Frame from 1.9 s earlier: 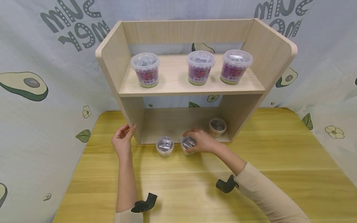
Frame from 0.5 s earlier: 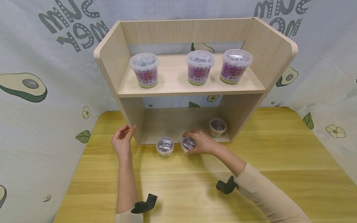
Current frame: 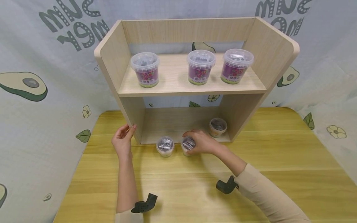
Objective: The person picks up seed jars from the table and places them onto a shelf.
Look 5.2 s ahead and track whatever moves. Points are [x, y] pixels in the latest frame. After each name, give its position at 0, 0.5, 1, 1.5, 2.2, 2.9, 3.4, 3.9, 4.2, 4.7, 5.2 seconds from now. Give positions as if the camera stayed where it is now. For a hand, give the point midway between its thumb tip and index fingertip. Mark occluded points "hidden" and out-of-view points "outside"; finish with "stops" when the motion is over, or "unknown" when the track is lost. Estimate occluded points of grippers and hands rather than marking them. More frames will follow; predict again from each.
small clear-lidded seed jar: [189, 146] [190, 143] [193, 137] [192, 136] [192, 132] [193, 130] [192, 131] stops
right hand: [191, 146] [193, 143] [195, 137] [195, 137] [194, 132] [196, 129] [195, 131] [193, 133] stops

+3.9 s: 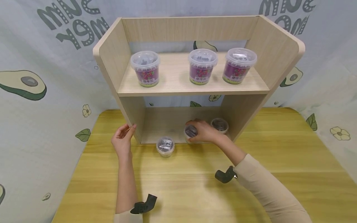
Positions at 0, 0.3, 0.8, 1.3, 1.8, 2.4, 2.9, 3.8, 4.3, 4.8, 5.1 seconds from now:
right hand: [194, 133] [194, 133] [194, 133] [193, 133] [193, 131] [191, 129] [188, 132] [183, 140] [181, 140] [175, 138] [170, 138]

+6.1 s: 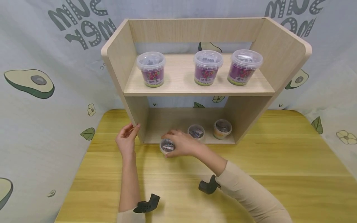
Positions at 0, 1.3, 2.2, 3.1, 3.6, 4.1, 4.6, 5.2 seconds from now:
small clear-lidded seed jar: [168, 147] [167, 147] [167, 147] [166, 139] [165, 138] [164, 134] [162, 134] [161, 133]
right hand: [169, 148] [169, 148] [169, 147] [167, 140] [167, 139] [167, 135] [164, 134] [163, 134]

